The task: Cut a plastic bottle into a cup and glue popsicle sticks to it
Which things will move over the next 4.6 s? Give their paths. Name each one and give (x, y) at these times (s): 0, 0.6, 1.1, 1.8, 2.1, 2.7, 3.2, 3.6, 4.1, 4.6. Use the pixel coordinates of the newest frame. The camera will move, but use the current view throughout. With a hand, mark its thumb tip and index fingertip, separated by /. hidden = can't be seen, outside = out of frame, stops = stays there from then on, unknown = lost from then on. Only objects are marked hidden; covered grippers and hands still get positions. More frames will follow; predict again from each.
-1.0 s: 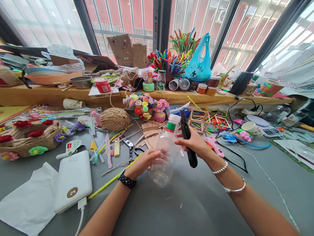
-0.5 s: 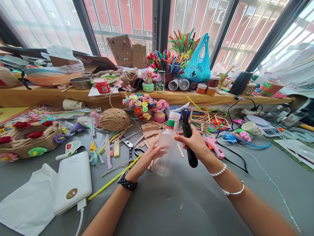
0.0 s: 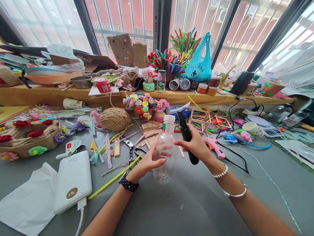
clear plastic bottle: (165, 153) (168, 156) (164, 158) (166, 146) (163, 145) (162, 144) (162, 145) (159, 141) stops
black utility knife: (188, 138) (187, 135) (165, 119) (185, 118) (188, 124) (192, 129) (189, 128) (186, 133) (188, 133) (179, 144)
left hand: (167, 160)/(168, 142) (169, 168)/(171, 150) (171, 167)/(171, 150) (169, 162)/(162, 135) (166, 155)/(159, 133) (164, 150)/(154, 133) (162, 147)/(156, 135) (160, 147)/(144, 130) (156, 144)/(145, 132) (152, 140)/(160, 136)
right hand: (175, 143)/(180, 130) (174, 142)/(175, 132) (156, 134)/(164, 122) (167, 118)/(181, 125) (175, 122)/(180, 127) (182, 127)/(181, 125) (178, 126)/(179, 123) (177, 129)/(176, 124) (179, 130)/(178, 125) (168, 140)/(170, 133)

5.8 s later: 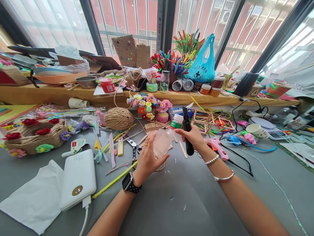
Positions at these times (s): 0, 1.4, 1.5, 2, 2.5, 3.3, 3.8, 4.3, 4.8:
clear plastic bottle: (164, 143) (165, 147) (166, 149) (176, 160) (184, 161) (174, 151) (175, 153) (174, 154) (171, 154)
black utility knife: (188, 131) (192, 131) (194, 134) (199, 146) (200, 150) (207, 159) (195, 166) (190, 158) (189, 159)
left hand: (167, 154)/(158, 134) (163, 147)/(162, 143) (166, 148)/(163, 148) (175, 153)/(172, 148) (194, 182)/(193, 160) (170, 161)/(168, 145) (169, 162)/(168, 147) (168, 164)/(166, 147) (167, 160)/(162, 149)
right hand: (175, 130)/(182, 130) (177, 129)/(185, 134) (179, 130)/(187, 136) (185, 138)/(191, 145) (189, 140)/(188, 145) (207, 165)/(203, 157) (197, 174)/(194, 165) (193, 165)/(191, 157) (192, 165)/(189, 161)

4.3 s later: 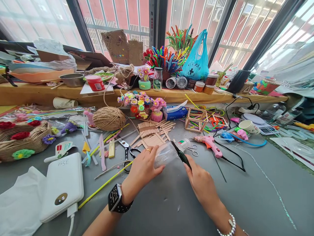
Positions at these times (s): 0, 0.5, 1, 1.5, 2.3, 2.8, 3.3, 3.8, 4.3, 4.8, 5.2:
clear plastic bottle: (168, 153) (164, 154) (164, 155) (166, 154) (165, 155) (164, 156) (165, 154) (162, 152) (159, 151) (161, 152) (163, 154)
black utility knife: (184, 157) (183, 158) (182, 157) (185, 158) (180, 153) (180, 154) (179, 152) (176, 146) (175, 145) (177, 147) (179, 150)
left hand: (162, 165)/(160, 147) (160, 161)/(156, 149) (160, 159)/(156, 148) (161, 165)/(157, 151) (162, 167)/(158, 153) (162, 166)/(158, 152) (162, 166)/(159, 152) (160, 155)/(155, 149) (158, 151)/(154, 142) (159, 163)/(159, 147) (164, 167)/(162, 151)
right hand: (187, 164)/(186, 156) (186, 164)/(183, 160) (185, 161)/(185, 160) (189, 165)/(188, 161) (184, 160)/(187, 162) (183, 160)/(186, 163) (182, 158)/(183, 158) (181, 153)/(184, 153) (179, 148)/(182, 147) (182, 152)/(185, 152) (183, 156)/(186, 155)

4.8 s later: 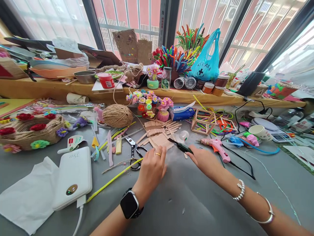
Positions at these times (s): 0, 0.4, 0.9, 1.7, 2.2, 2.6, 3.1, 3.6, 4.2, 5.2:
clear plastic bottle: (167, 152) (169, 154) (170, 156) (172, 156) (169, 153) (166, 152) (166, 152) (168, 155) (171, 157) (176, 159)
black utility knife: (183, 147) (185, 152) (184, 152) (183, 150) (183, 152) (180, 151) (180, 152) (182, 152) (185, 155) (190, 157)
left hand: (164, 163)/(165, 147) (170, 168)/(168, 151) (170, 168)/(169, 153) (169, 168)/(169, 153) (168, 164)/(164, 149) (168, 160)/(162, 146) (168, 161)/(162, 148) (169, 166)/(164, 151) (169, 168)/(166, 153) (173, 173)/(172, 151)
right hand: (188, 153)/(191, 153) (189, 158)/(192, 157) (188, 158)/(190, 157) (189, 157)/(192, 157) (188, 159)/(190, 159) (183, 156)/(185, 154) (184, 157)/(186, 155) (186, 158)/(189, 158) (189, 161)/(193, 161) (196, 165)/(197, 162)

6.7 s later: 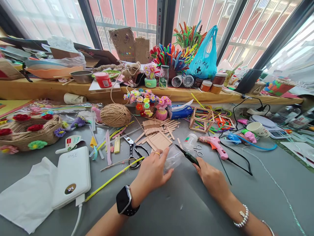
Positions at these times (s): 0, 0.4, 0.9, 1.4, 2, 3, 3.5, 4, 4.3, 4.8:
clear plastic bottle: (174, 157) (173, 156) (173, 155) (171, 153) (170, 153) (169, 152) (168, 154) (169, 155) (172, 159) (174, 158)
black utility knife: (189, 157) (185, 153) (187, 155) (186, 154) (184, 152) (185, 150) (184, 152) (183, 152) (185, 152) (187, 153)
left hand: (170, 169)/(168, 149) (170, 170)/(169, 149) (170, 166)/(167, 147) (168, 164)/(165, 146) (168, 163)/(165, 146) (166, 157)/(161, 151) (168, 165)/(163, 145) (165, 166)/(166, 151) (164, 165)/(168, 153) (171, 170)/(169, 154)
right hand: (195, 165)/(196, 160) (189, 160)/(193, 161) (192, 162)/(195, 161) (190, 161)/(193, 160) (187, 158)/(191, 161) (190, 155)/(194, 156) (188, 157)/(191, 157) (186, 157)/(189, 158) (189, 158)/(192, 158) (191, 160)/(195, 161)

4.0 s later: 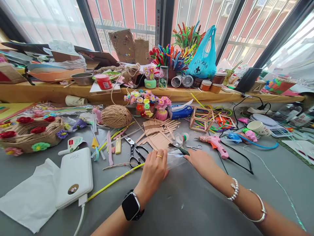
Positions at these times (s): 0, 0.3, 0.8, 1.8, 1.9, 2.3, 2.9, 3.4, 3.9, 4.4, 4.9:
black utility knife: (184, 151) (185, 152) (187, 153) (185, 149) (185, 150) (185, 150) (184, 152) (187, 153) (191, 156) (186, 153) (185, 150)
left hand: (165, 166)/(166, 151) (165, 165)/(168, 153) (171, 170)/(169, 153) (175, 156)/(164, 149) (174, 157)/(164, 149) (175, 158)/(165, 145) stops
right hand: (186, 157)/(190, 157) (189, 158)/(193, 158) (191, 159)/(196, 160) (189, 155)/(192, 154) (189, 155)/(191, 154) (188, 156)/(191, 156) (187, 156)/(193, 161) (192, 160)/(198, 164) (196, 164)/(201, 167) (189, 160)/(195, 163) (189, 157)/(194, 161)

